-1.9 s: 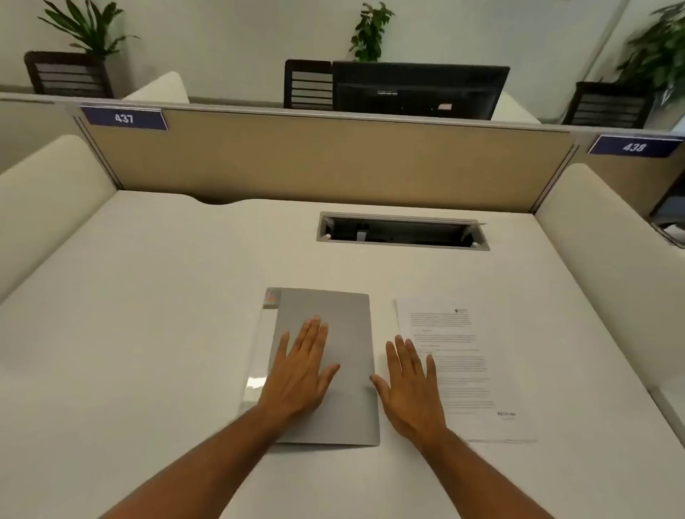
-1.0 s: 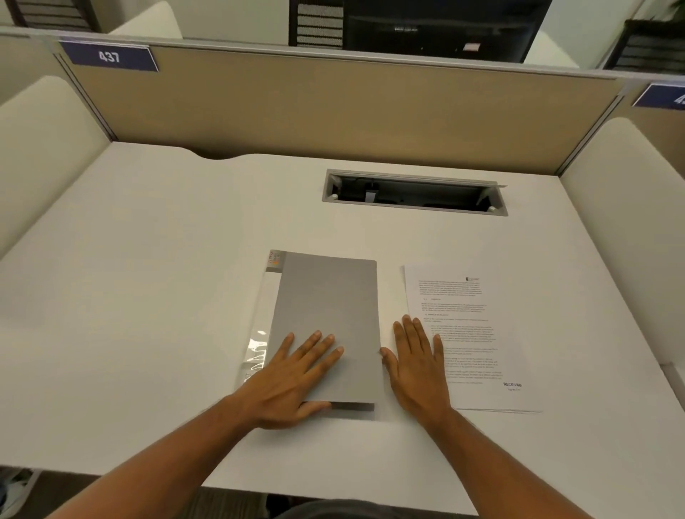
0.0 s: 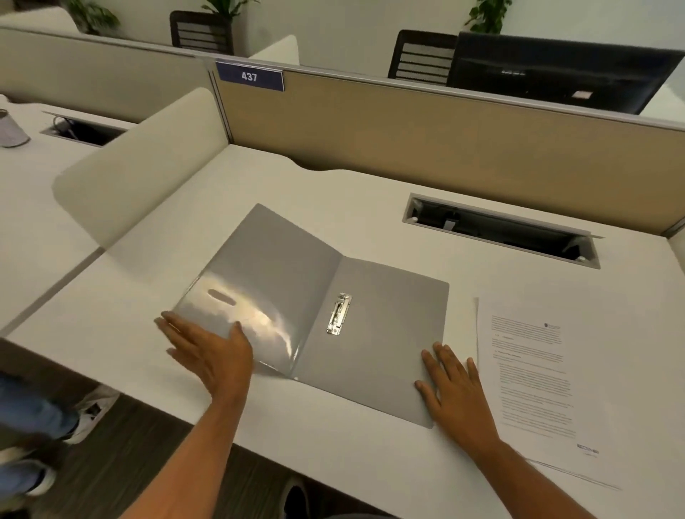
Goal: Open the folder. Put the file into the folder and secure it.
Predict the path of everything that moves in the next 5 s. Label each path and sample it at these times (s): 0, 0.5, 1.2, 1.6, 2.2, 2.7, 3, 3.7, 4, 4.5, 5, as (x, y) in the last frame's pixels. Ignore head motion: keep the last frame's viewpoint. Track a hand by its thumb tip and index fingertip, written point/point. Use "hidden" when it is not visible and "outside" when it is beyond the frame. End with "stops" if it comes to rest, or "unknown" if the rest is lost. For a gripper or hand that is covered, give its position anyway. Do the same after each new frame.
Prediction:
left hand: (240, 325)/(169, 315) (332, 326)/(329, 321) (331, 315)/(330, 300) (338, 275)/(340, 287) (337, 280)/(340, 287) (440, 338)/(444, 332) (503, 410)/(509, 361) (501, 419)/(505, 368) (501, 419)/(505, 368) (498, 419)/(503, 368) (492, 393)/(492, 354)
right hand: (422, 381)/(427, 352) (423, 380)/(428, 349) (422, 380)/(427, 348) (422, 378)/(425, 348) (422, 376)/(427, 349) (493, 374)/(507, 362) (573, 401)/(604, 406) (580, 388)/(609, 412) (579, 378)/(591, 404) (586, 379)/(602, 395) (594, 384)/(589, 387)

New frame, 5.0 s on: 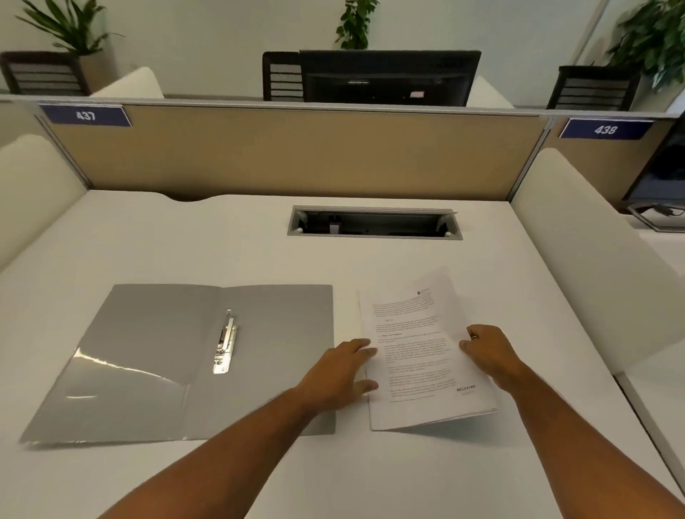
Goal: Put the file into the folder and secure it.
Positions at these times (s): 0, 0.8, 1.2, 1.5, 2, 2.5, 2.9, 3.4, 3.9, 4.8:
stack of printed white papers: (421, 351) (282, 350) (282, 349) (279, 351) (275, 354) (274, 354) (273, 351) (271, 352) (280, 353) (276, 353)
left hand: (376, 380)/(374, 342) (203, 349)/(208, 354) (207, 364)/(204, 371) (206, 360)/(213, 364) (212, 357)/(217, 361) (216, 358)/(222, 350) (213, 356)/(206, 336) (298, 383)/(303, 355) (315, 311)/(318, 298) (318, 285)/(327, 284)
right hand: (461, 343)/(459, 347) (326, 345)/(320, 344) (322, 344)/(317, 344) (320, 343)/(315, 345) (315, 345)/(312, 347) (313, 341)/(314, 344) (304, 354)/(324, 335) (324, 420)/(328, 402) (331, 434)/(329, 420) (338, 429)/(328, 417)

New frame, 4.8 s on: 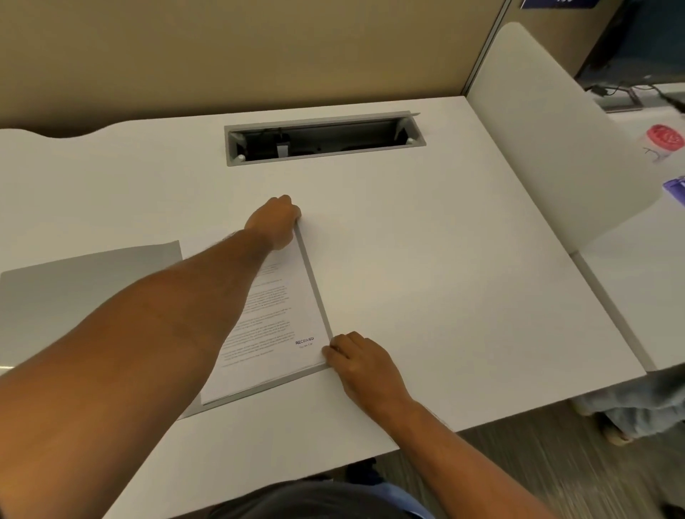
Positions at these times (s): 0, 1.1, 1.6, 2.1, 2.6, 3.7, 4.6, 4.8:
left hand: (284, 220)/(293, 217) (288, 227)/(290, 222) (292, 228)/(293, 213) (215, 242)/(216, 229) (152, 284)/(154, 271) (169, 314)/(179, 306) (185, 332)/(178, 317) (182, 334)/(181, 318)
right hand: (344, 363)/(333, 355) (337, 362)/(332, 356) (336, 363)/(331, 358) (326, 296)/(316, 284) (322, 280)/(318, 266) (314, 279)/(313, 271) stops

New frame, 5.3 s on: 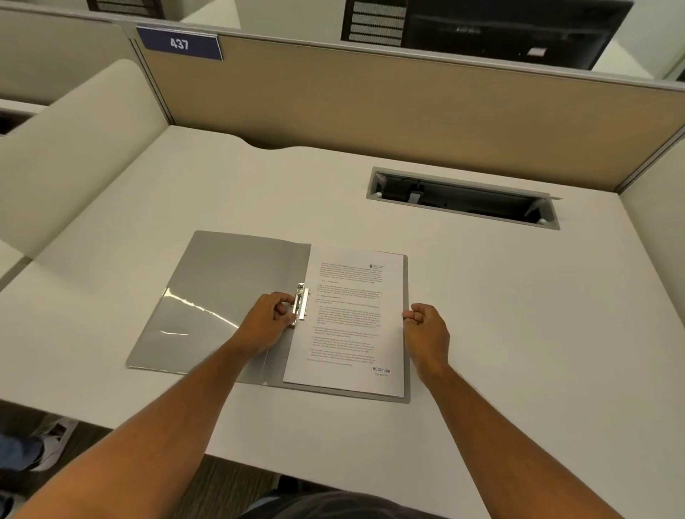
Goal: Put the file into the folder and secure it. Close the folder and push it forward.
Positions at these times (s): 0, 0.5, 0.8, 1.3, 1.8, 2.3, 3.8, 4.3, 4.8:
grey plastic folder: (278, 312) (278, 312) (279, 312) (278, 312) (293, 313) (341, 317) (311, 232) (308, 200) (305, 201)
left hand: (291, 313)/(294, 303) (245, 293)/(235, 281) (200, 295)/(173, 286) (170, 275)/(149, 274) (222, 211)/(227, 218) (338, 261)/(321, 264) (269, 224)/(268, 226) (269, 185)/(264, 197) (269, 191)/(258, 204)
right hand: (413, 317)/(411, 307) (410, 319)/(410, 307) (403, 320)/(407, 307) (402, 320)/(404, 308) (404, 317)/(403, 312) (427, 298)/(410, 305) (359, 253)/(361, 246) (347, 218)/(348, 215) (345, 212)/(344, 211)

